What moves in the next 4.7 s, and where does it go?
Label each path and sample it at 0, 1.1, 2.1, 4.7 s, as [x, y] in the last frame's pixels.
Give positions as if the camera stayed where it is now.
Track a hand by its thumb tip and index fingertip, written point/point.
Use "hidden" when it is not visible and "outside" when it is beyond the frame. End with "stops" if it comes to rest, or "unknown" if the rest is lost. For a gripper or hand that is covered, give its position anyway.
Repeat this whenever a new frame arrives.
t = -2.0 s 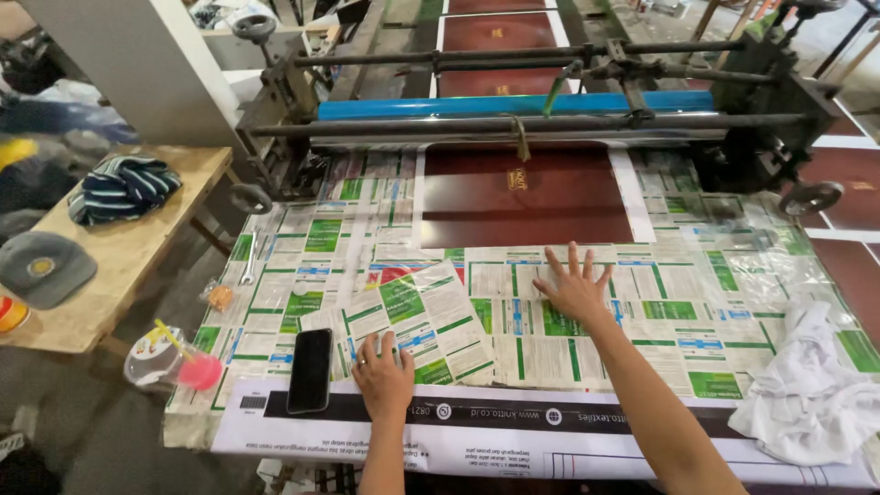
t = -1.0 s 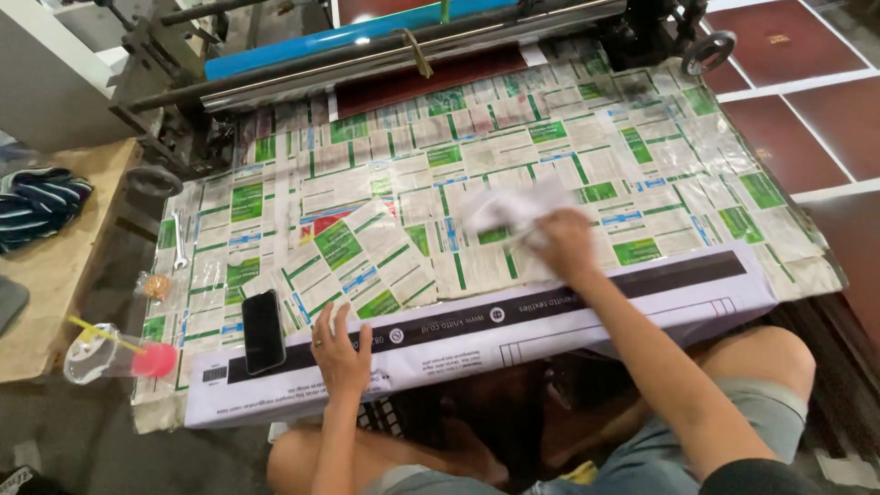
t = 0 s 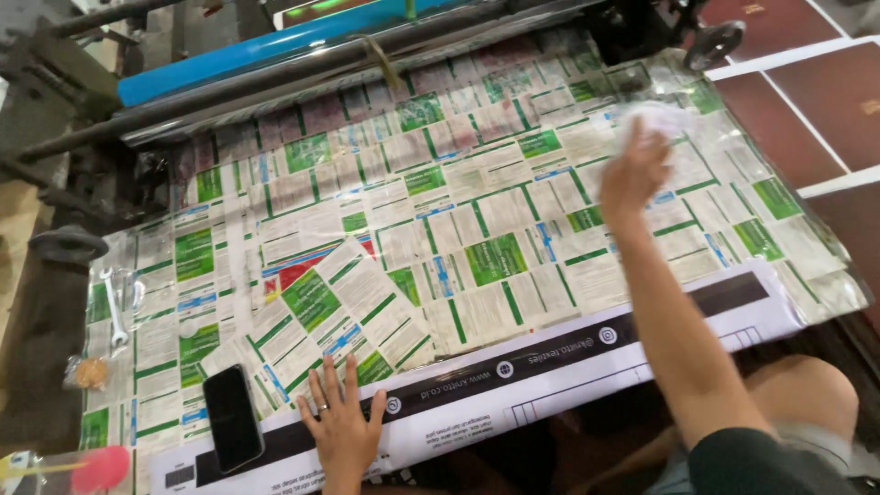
white cloth rag: [649, 127] [721, 154] [666, 182] [641, 162]
left hand: [381, 391]/[347, 357] [376, 390]/[343, 355] [520, 294]/[493, 262] [694, 254]/[690, 230]
right hand: [627, 156]/[640, 118] [699, 202]/[705, 170] [612, 236]/[631, 188] outside

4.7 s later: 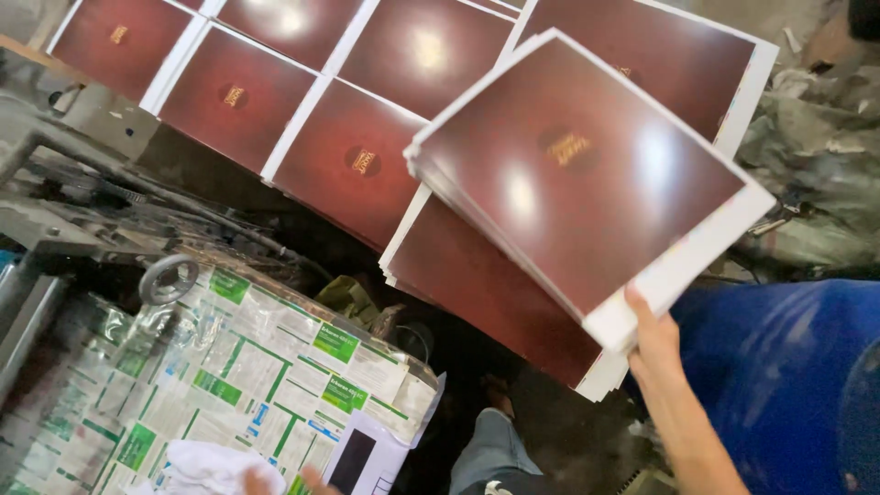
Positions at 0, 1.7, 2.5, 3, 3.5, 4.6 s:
white cloth rag: [213, 470] hidden outside [264, 343] [216, 407] [216, 407]
stack of maroon printed sheets: [580, 172] [322, 360] outside outside outside outside
left hand: [336, 443]/[313, 440] outside/[271, 480] outside outside outside outside
right hand: [633, 290]/[632, 287] [507, 359]/[496, 307] [198, 477]/[204, 452] [320, 306]/[313, 296] outside outside

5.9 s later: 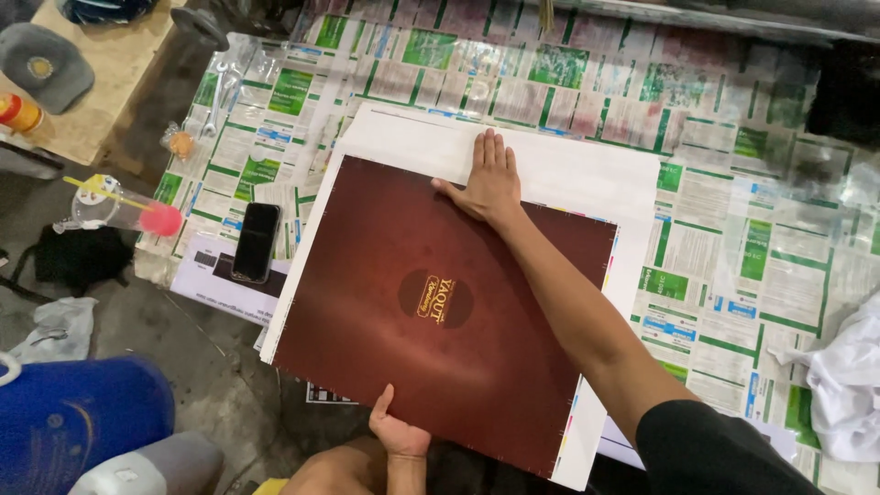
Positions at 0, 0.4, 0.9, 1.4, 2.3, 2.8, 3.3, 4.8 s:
stack of maroon printed sheets: [447, 296] [463, 268] [465, 218] [485, 214] [483, 229] [475, 234] [463, 236] [466, 254]
left hand: [388, 385]/[395, 361] [411, 356]/[411, 326] [424, 307]/[431, 283] [388, 319]/[425, 279] [410, 310]/[437, 275] [409, 327]/[440, 301] [433, 324]/[448, 325] unknown
right hand: [434, 181]/[485, 131] [558, 181]/[554, 165] [544, 136]/[560, 113] [424, 81]/[459, 43] [416, 106]/[451, 53] [442, 258]/[464, 203] [478, 384]/[473, 350] unknown

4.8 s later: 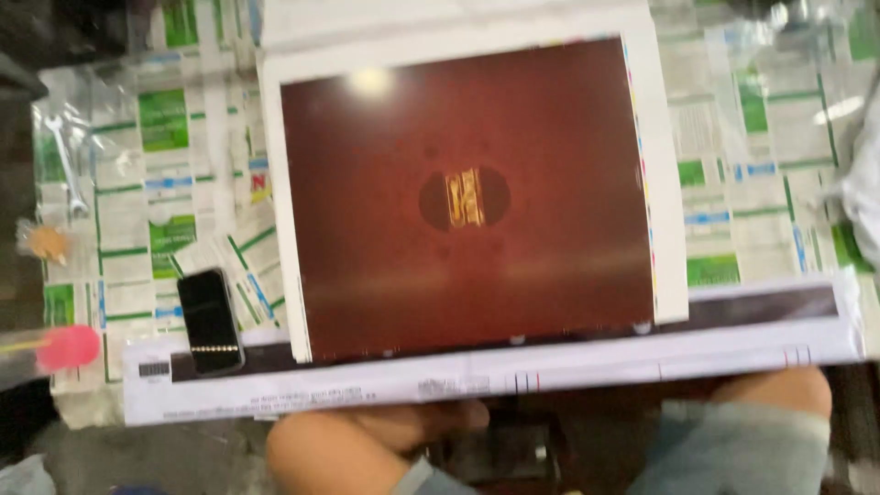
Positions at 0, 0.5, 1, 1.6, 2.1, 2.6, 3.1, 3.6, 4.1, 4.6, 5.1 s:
white cloth rag: [866, 186] [866, 186] [866, 186] [866, 186] [866, 186] [765, 176] [369, 150] [513, 65] [300, 207] [366, 216] [696, 273]

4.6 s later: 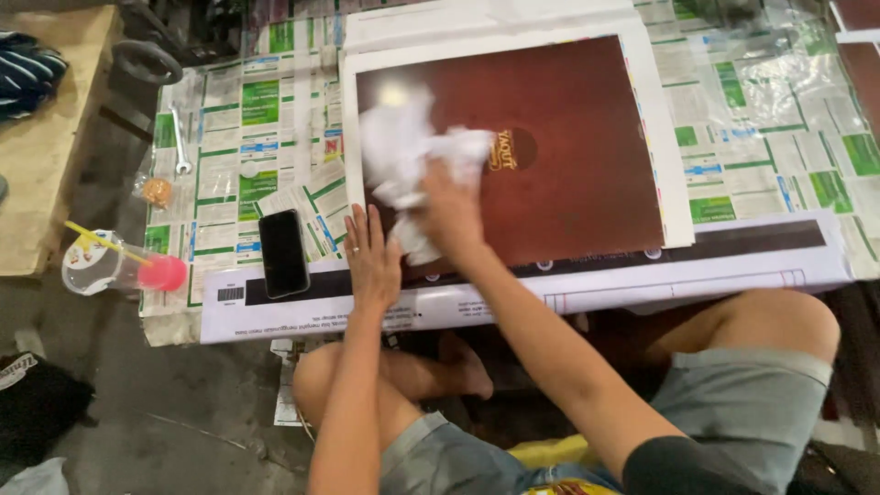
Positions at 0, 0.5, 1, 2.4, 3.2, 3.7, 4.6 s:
white cloth rag: [419, 162] [687, 213] [470, 219] [771, 214] stops
maroon printed sheet: [503, 150] [503, 150] [503, 150] [495, 117] [471, 1] outside outside
maroon printed sheet: hidden hidden hidden hidden [496, 152] [496, 152] [478, 86]
left hand: [397, 246]/[369, 213] [364, 232]/[357, 209] [384, 229]/[375, 232] [480, 290]/[477, 255] [472, 282]/[471, 247] [471, 272]/[468, 248] [501, 295]/[493, 260]
right hand: [415, 216]/[424, 178] [657, 210]/[690, 181] [479, 257]/[470, 214] [520, 249]/[528, 204] [492, 118]/[505, 73] [504, 220]/[516, 164] [508, 225]/[518, 176]

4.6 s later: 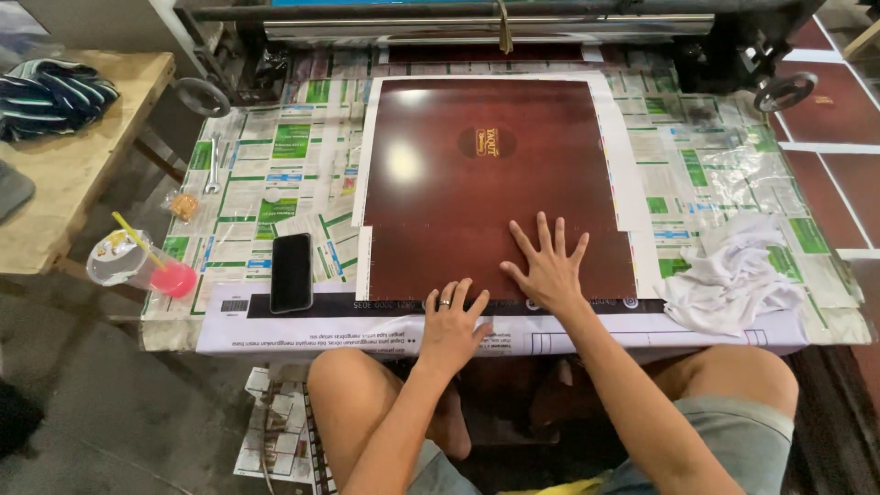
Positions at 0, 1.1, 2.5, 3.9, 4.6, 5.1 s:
maroon printed sheet: [487, 144] [484, 76] hidden hidden hidden hidden
maroon printed sheet: [495, 264] [495, 264] [494, 152] [482, 72] hidden hidden
maroon printed sheet: hidden hidden [498, 267] [498, 221] [499, 214] [499, 166]
left hand: [491, 326]/[486, 291] [478, 301]/[478, 273] [502, 327]/[489, 282] [478, 292]/[471, 277] [476, 353]/[477, 328] [461, 304]/[452, 266]
right hand: [503, 264]/[515, 222] [501, 172]/[515, 137] [504, 275]/[515, 233] [509, 318]/[518, 264] [571, 250]/[559, 243] [512, 279]/[530, 238]

